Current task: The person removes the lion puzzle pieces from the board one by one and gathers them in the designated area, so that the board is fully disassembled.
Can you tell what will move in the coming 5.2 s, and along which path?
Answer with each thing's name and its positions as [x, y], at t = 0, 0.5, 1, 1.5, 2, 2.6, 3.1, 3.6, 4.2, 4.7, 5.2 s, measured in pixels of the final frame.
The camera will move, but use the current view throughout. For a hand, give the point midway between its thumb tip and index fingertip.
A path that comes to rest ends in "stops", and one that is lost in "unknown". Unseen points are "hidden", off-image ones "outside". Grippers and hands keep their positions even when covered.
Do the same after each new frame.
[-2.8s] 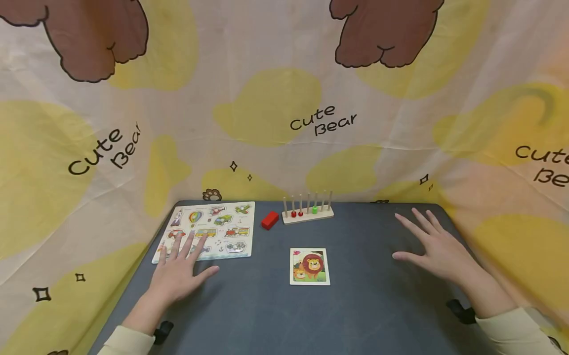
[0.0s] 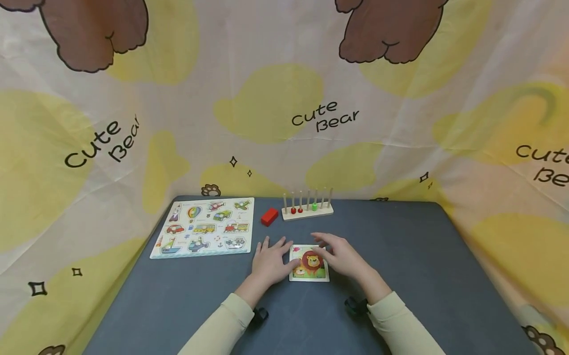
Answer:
white and pink corner jigsaw piece: [296, 250] [296, 250] [296, 250] [295, 250] [296, 250] [297, 251] [299, 245] [313, 236] [327, 233] [337, 232] [342, 234]
right hand: [309, 244] [299, 249] [294, 253] [294, 251] [293, 252] [294, 250] [297, 242] [309, 234] [324, 230] [334, 230] [338, 231]

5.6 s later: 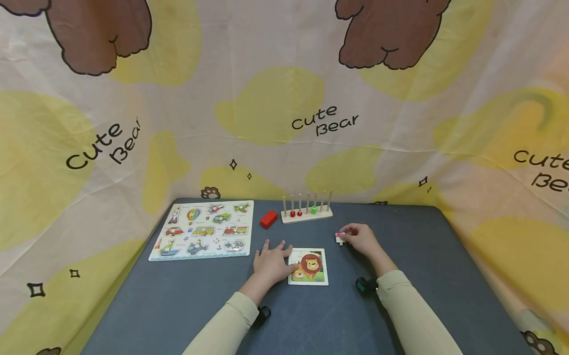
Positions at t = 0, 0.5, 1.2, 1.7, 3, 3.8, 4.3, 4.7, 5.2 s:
right hand: [337, 235] [338, 233] [330, 225] [319, 231] [300, 250] [297, 262] [296, 258] stops

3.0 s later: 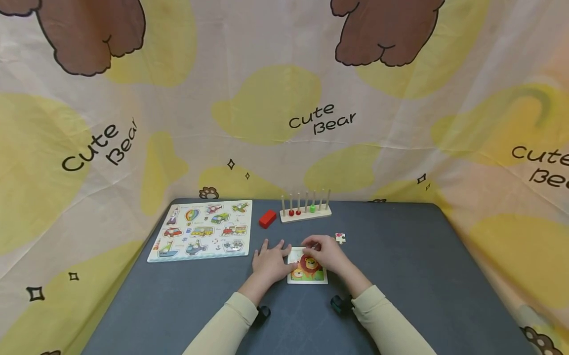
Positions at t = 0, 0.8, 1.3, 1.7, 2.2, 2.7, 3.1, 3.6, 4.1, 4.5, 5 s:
white jigsaw piece with red-brown mane: [305, 252] [305, 253] [304, 253] [303, 253] [306, 251] [306, 249] [305, 242] [316, 238] [327, 233] [337, 233] [346, 232]
right hand: [299, 249] [296, 261] [295, 258] [296, 258] [297, 254] [297, 251] [301, 243] [312, 238] [324, 233] [333, 232] [343, 231]

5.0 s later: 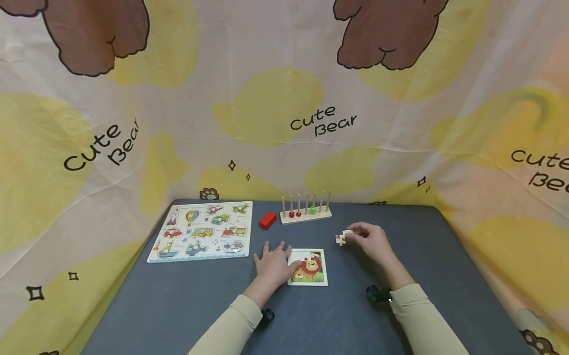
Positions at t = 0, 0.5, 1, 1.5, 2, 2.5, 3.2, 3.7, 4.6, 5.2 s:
white jigsaw piece with red-brown mane: [347, 234] [353, 234] [355, 235] [356, 238] stops
right hand: [343, 233] [351, 232] [353, 233] [353, 236] [351, 234] [345, 227] [329, 230] [318, 235] [308, 251] [309, 261]

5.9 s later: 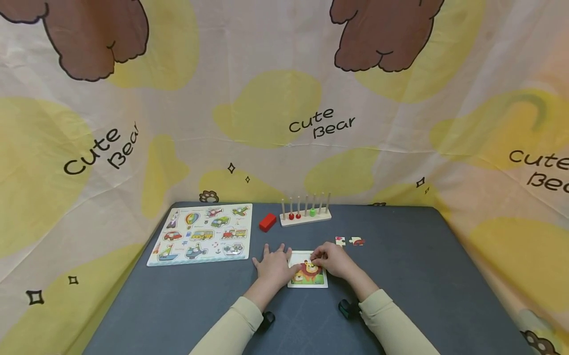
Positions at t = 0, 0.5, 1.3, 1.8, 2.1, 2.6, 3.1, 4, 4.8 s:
dark green and brown corner jigsaw piece: [317, 256] [317, 256] [317, 254] [323, 246] [331, 241] [345, 236] [358, 235] [370, 238] [372, 241]
right hand: [309, 263] [309, 262] [308, 256] [317, 247] [326, 242] [340, 237] [353, 234] [368, 235] [368, 238]

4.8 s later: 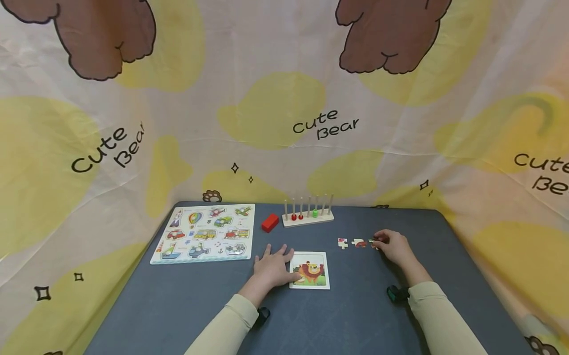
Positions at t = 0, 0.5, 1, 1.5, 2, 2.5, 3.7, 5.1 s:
white, green and orange edge jigsaw piece: [298, 267] [298, 267] [298, 267] [298, 267] [298, 267] [298, 267] [299, 266] [321, 250]
right hand: [371, 240] [369, 232] [355, 232] [338, 237] [324, 242] [309, 251] [294, 270] [319, 249]

